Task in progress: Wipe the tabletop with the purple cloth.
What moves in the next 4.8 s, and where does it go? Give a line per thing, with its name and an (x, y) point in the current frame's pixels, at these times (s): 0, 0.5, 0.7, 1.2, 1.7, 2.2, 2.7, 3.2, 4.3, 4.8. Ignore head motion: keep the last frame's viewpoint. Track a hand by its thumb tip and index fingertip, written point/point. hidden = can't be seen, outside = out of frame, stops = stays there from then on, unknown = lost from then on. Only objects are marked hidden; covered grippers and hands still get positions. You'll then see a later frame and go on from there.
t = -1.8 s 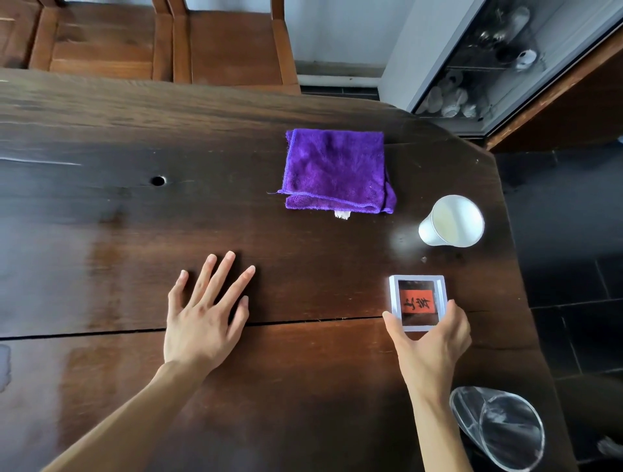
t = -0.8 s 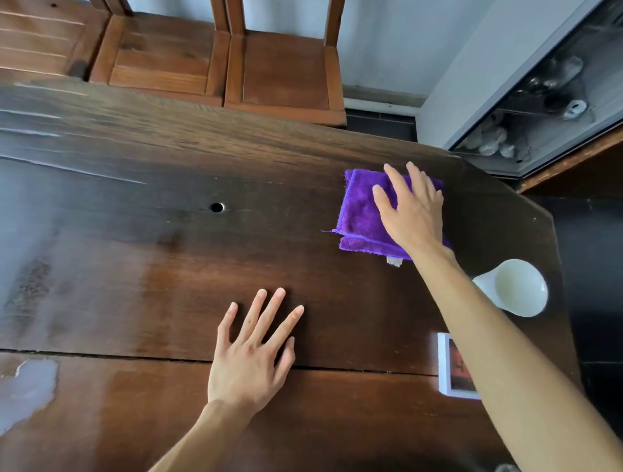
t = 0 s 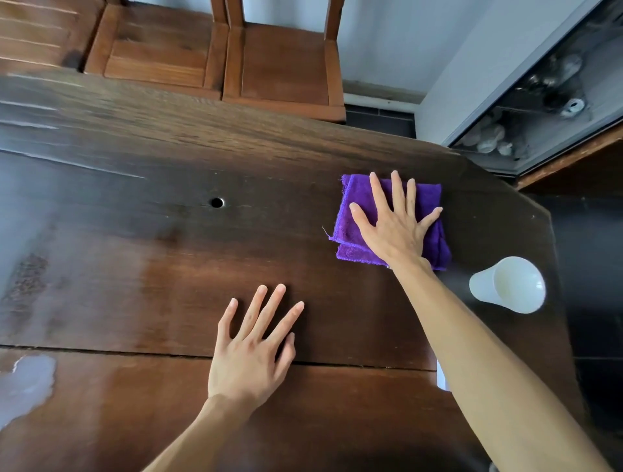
purple cloth: (389, 221) (389, 222) (389, 223) (389, 223) (387, 244) (387, 176) (381, 183) (367, 312) outside (310, 323)
left hand: (285, 337)/(295, 301) (284, 336)/(294, 301) (285, 337)/(295, 301) (284, 337)/(294, 300) (284, 337)/(293, 301) (283, 339)/(292, 302) (284, 336)/(295, 302) (284, 336)/(293, 303) (226, 321)/(239, 293) (202, 295)/(209, 260)
right hand: (356, 204)/(376, 175) (356, 206)/(376, 177) (356, 206)/(376, 177) (356, 206)/(376, 178) (351, 224)/(372, 196) (346, 159)/(366, 132) (345, 165)/(359, 140) (324, 304)/(342, 267) outside (266, 306)/(282, 269)

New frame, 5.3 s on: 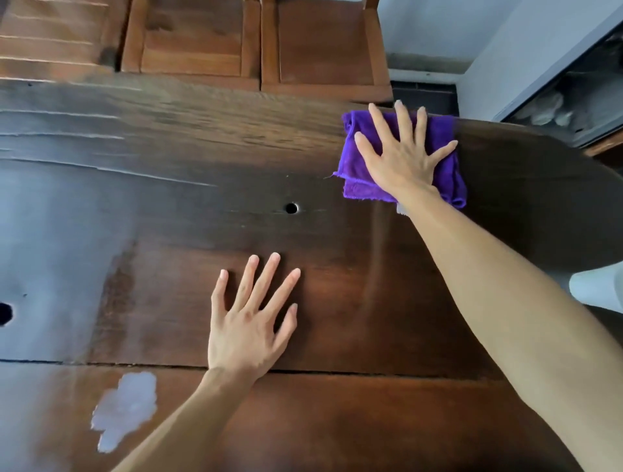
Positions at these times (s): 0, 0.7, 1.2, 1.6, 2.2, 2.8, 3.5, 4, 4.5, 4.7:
purple cloth: (401, 158) (371, 263) outside outside outside (319, 208) (315, 145) (293, 312) outside outside
left hand: (287, 308)/(290, 270) (286, 304)/(289, 270) (269, 340)/(272, 297) (263, 360)/(263, 317) (219, 307)/(225, 270) (209, 259)/(212, 225) (209, 260)/(213, 228) (189, 257)/(205, 234) (116, 416)/(135, 370) outside/(112, 435)
right hand: (361, 133)/(377, 106) (324, 250)/(338, 213) outside outside (265, 469)/(285, 413) (270, 189)/(286, 153) (267, 130)/(284, 99) (245, 303)/(259, 262) outside/(234, 461) outside

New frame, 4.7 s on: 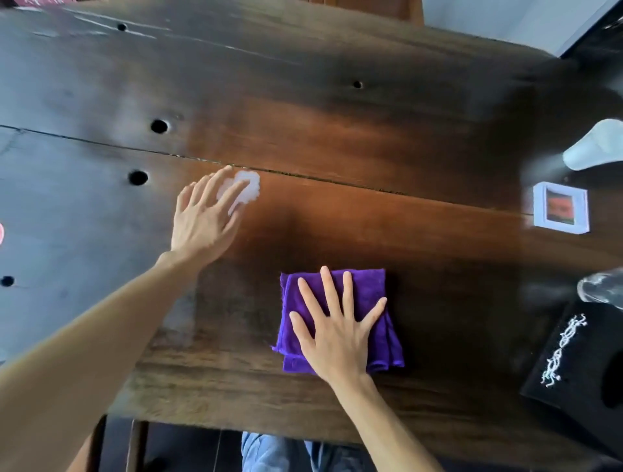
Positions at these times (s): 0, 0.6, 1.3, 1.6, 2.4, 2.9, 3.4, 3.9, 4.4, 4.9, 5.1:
purple cloth: (337, 320) (303, 396) (321, 178) (327, 102) (289, 34) (262, 125) (215, 271) (186, 389) (176, 381) (163, 213) (180, 150)
left hand: (238, 203)/(243, 181) (186, 192)/(196, 173) (192, 133)/(199, 115) (192, 136)/(200, 118) (193, 136)/(200, 116) (192, 134)/(200, 118) (167, 159)/(178, 136) (165, 162)/(176, 140) (112, 158)/(126, 143) (76, 150)/(86, 130) (78, 152)/(87, 129)
right hand: (296, 313)/(304, 281) (256, 401)/(268, 351) (292, 165)/(300, 142) (299, 84)/(310, 65) (252, 19)/(267, 4) (225, 123)/(233, 96) (175, 277)/(184, 242) (131, 419)/(144, 367) (124, 395)/(143, 341) (129, 199)/(140, 174) (148, 135)/(157, 113)

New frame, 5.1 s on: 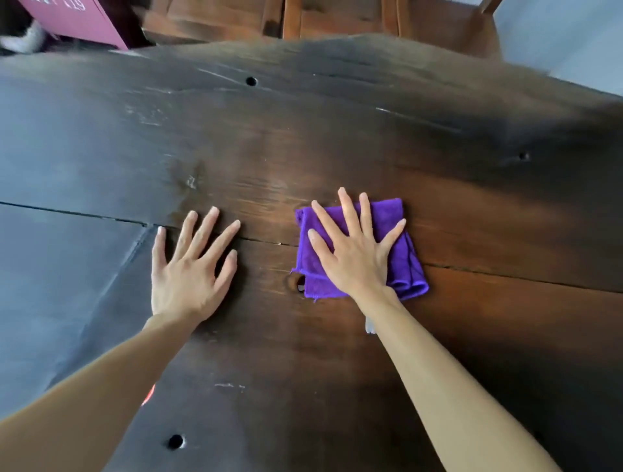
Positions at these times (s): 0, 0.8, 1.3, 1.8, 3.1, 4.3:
purple cloth: (356, 249) (360, 70) (311, 188) (294, 424) (256, 128) (184, 353)
left hand: (229, 254)/(231, 221) (227, 257)/(230, 223) (228, 254)/(232, 224) (119, 285)/(131, 266) (38, 281)/(36, 250) (37, 281)/(37, 249)
right hand: (315, 231)/(318, 200) (320, 39)/(330, 22) (266, 183)/(269, 152) (242, 429)/(245, 382) (209, 108)/(221, 83) (129, 377)/(125, 334)

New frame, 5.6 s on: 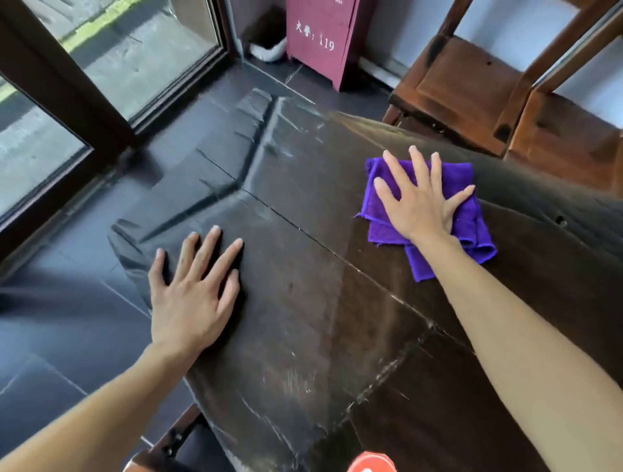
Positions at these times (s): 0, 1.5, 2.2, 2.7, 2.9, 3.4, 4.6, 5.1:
purple cloth: (424, 212) (257, 208) (295, 393) (298, 240) (294, 234) (293, 466) outside (567, 432)
left hand: (232, 274)/(233, 242) (149, 288)/(156, 264) (132, 338)/(138, 305) (140, 318)/(146, 286) (160, 329)/(162, 297) outside/(186, 413) outside (481, 465)/(474, 414)
right hand: (380, 181)/(388, 156) (201, 191)/(211, 159) (238, 410)/(227, 366) (237, 226)/(242, 192) (234, 227)/(239, 193) outside/(227, 435) outside (522, 407)/(522, 360)

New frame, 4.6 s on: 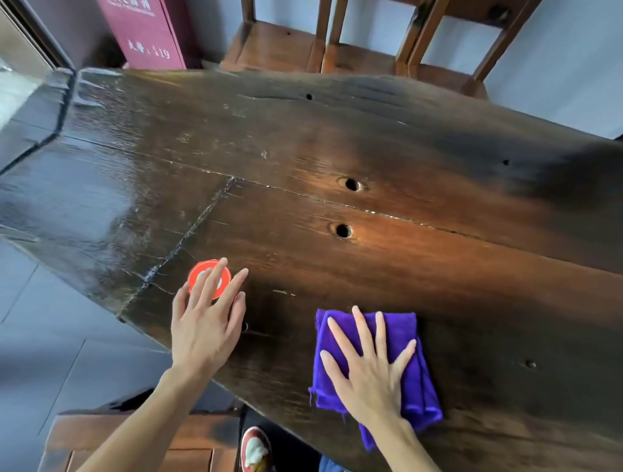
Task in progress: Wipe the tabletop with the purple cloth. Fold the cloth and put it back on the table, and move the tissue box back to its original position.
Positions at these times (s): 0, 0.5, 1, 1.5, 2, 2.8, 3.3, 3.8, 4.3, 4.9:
purple cloth: (374, 370) (333, 206) (329, 161) (394, 290) (420, 352) (429, 353) (473, 354) outside outside outside
left hand: (238, 296)/(241, 272) (273, 235)/(268, 215) (281, 227)/(276, 206) (329, 283)/(326, 258) (359, 336)/(356, 324) (408, 345)/(402, 358) (454, 356)/(465, 348) outside outside outside
right hand: (326, 358)/(333, 324) (295, 198)/(295, 177) (294, 159)/(293, 137) (353, 288)/(355, 260) (448, 319)/(446, 306) (449, 332)/(460, 337) (502, 335)/(498, 319) outside outside outside

